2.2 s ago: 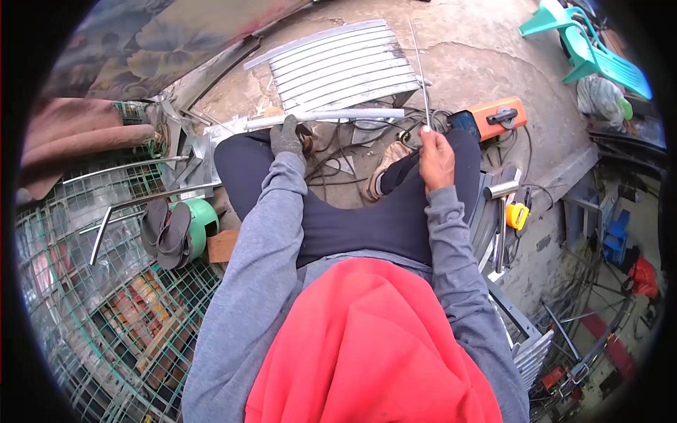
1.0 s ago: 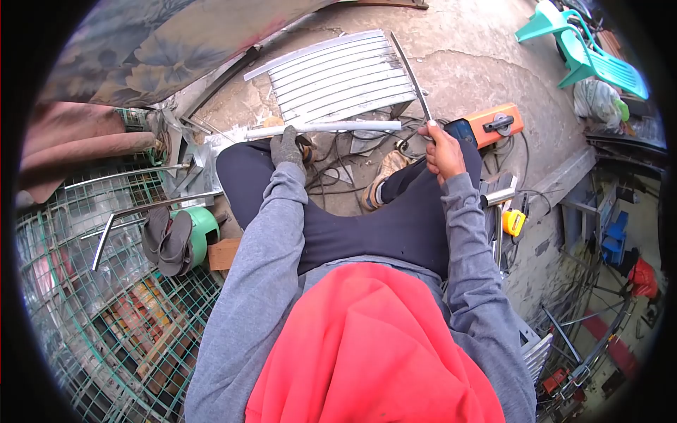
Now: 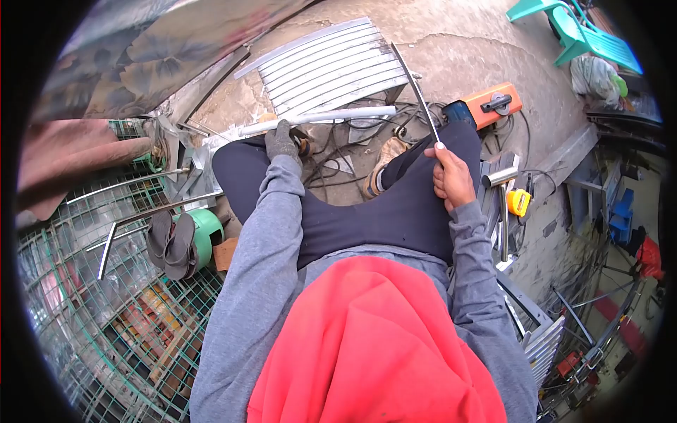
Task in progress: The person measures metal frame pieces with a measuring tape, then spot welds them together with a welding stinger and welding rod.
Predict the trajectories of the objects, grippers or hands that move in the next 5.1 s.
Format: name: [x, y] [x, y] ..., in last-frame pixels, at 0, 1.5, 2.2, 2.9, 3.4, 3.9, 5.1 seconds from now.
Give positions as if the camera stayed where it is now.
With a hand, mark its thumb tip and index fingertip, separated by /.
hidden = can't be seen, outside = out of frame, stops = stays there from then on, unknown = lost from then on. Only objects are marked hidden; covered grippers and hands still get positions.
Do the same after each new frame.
curved flat metal bar: [419, 95] [393, 71] [392, 66] [400, 80] stops
flat metal strip: [307, 118] [317, 121] [314, 122] [316, 120] [314, 120] [293, 130] [322, 60]
left hand: [282, 121]/[285, 122] [282, 121]/[277, 126] [282, 122]/[278, 125] [281, 123]/[276, 126] [283, 121]/[280, 124] [268, 119]/[266, 117] [338, 41]/[331, 41]
right hand: [439, 145]/[426, 156] [407, 109]/[414, 109] [410, 109]/[417, 113] [507, 102]/[492, 96] [468, 150]/[470, 153] stops

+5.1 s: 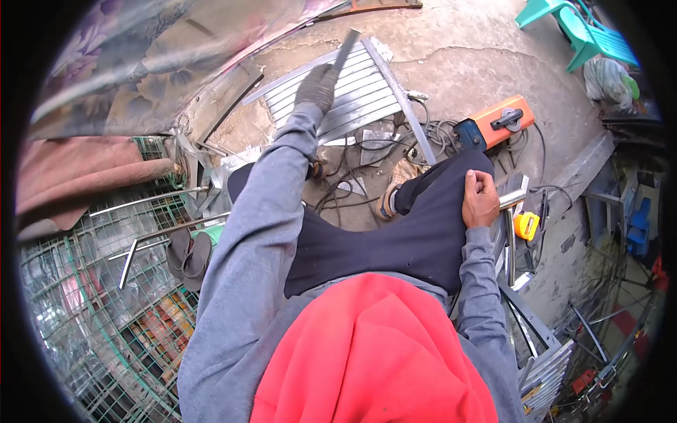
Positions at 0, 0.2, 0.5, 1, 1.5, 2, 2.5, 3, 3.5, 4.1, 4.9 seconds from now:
curved flat metal bar: [402, 100] [402, 100] [402, 100] [402, 100] [402, 100] [402, 100] [402, 100] [402, 100] [402, 100] [389, 79] [388, 74]
flat metal strip: [323, 90] [341, 102] [330, 97] [356, 95] [315, 101] [333, 104] [320, 115] [322, 117] stops
left hand: [335, 71]/[331, 69] [361, 85]/[355, 85] [351, 81]/[336, 79] [374, 95]/[363, 83] [337, 82]/[321, 80] [344, 102]/[333, 92] [330, 142]/[322, 126] [335, 144]/[327, 128] [328, 132]/[320, 121] [342, 58]/[335, 47] [341, 49]/[338, 45]
right hand: [470, 172]/[472, 176] [471, 171]/[473, 176] [473, 170]/[475, 175] [474, 171]/[474, 177] [474, 171]/[475, 175] [472, 170]/[473, 173] [510, 231]/[515, 230] [500, 249]/[510, 248] [496, 227]/[503, 222] [409, 126]/[409, 102] [415, 122]/[410, 98]

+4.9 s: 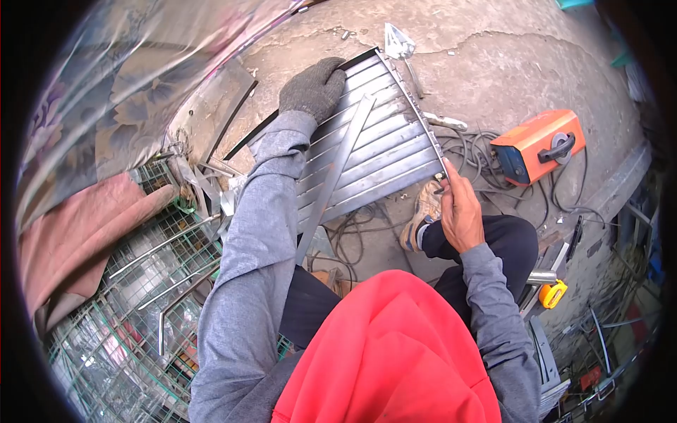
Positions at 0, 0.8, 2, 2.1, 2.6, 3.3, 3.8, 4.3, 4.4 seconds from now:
curved flat metal bar: [415, 110] [420, 109] [413, 105] [412, 105] [409, 106] [409, 107] [408, 107] [395, 107] [395, 107]
left hand: [342, 74]/[338, 63] [346, 70]/[339, 57] [384, 56]/[379, 40] [380, 54]/[371, 43] stops

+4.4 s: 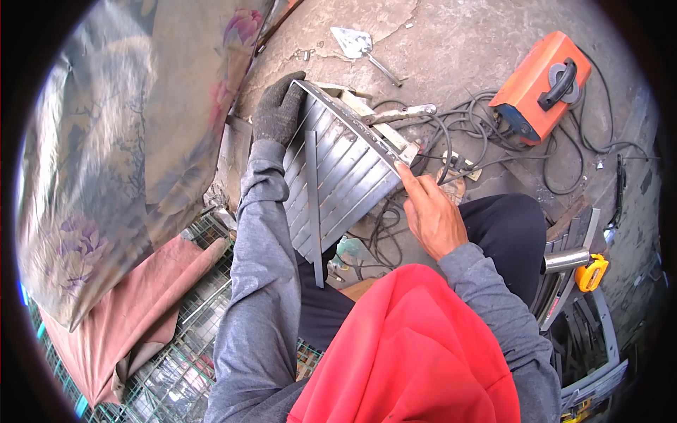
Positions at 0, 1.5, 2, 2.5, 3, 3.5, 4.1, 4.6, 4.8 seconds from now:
curved flat metal bar: [352, 121] [365, 132] [362, 133] [364, 132] [363, 132] [363, 132] [363, 133] [364, 134] [372, 140]
left hand: [299, 87]/[298, 78] [309, 84]/[301, 76] [309, 92]/[300, 76] [312, 92]/[301, 76] [311, 89]/[302, 77] [311, 90]/[302, 77] [309, 92]/[298, 78] [314, 91]/[301, 76] [303, 90]/[297, 77]

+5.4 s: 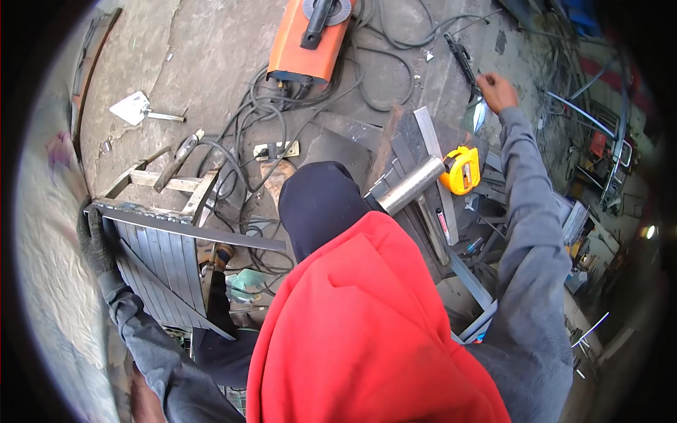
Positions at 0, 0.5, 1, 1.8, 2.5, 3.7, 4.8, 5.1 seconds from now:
curved flat metal bar: [185, 228] [179, 260] [167, 240] [179, 218] [173, 214] [183, 221] stops
black welding stinger with rod: [464, 66] [464, 62] hidden hidden [242, 67] [205, 137] [204, 123] [205, 99]
right hand: [475, 78]/[480, 77] [471, 81]/[481, 75] [459, 74]/[469, 67] [580, 30]/[599, 29] [271, 120]/[256, 108] [222, 159]/[225, 174] [223, 136]/[227, 156] [220, 112]/[223, 133]

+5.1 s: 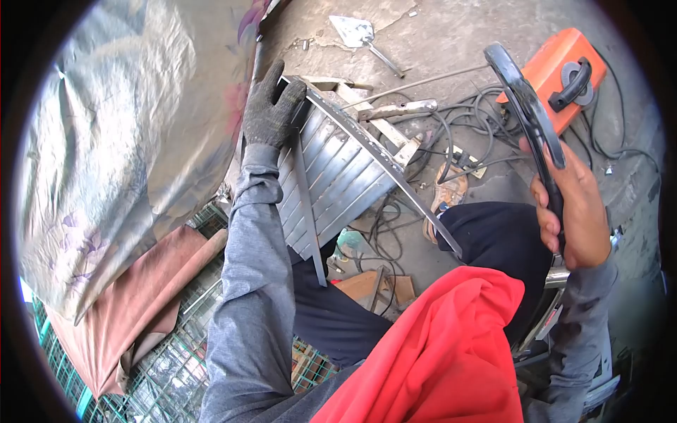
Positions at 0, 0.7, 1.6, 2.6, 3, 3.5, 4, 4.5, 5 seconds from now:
curved flat metal bar: [381, 160] [381, 159] [381, 157] [376, 158] [374, 153] stops
black welding stinger with rod: [530, 112] [531, 88] [514, 127] [510, 132] [512, 125] [516, 119] [516, 121] [512, 124] [488, 62]
right hand: [552, 144]/[523, 148] [549, 105]/[526, 120] [527, 172]/[516, 160] [486, 199]/[499, 167] [496, 188]/[495, 167] [506, 179]/[503, 164] [508, 179]/[504, 167] [502, 188]/[500, 177] [463, 121]/[472, 120]

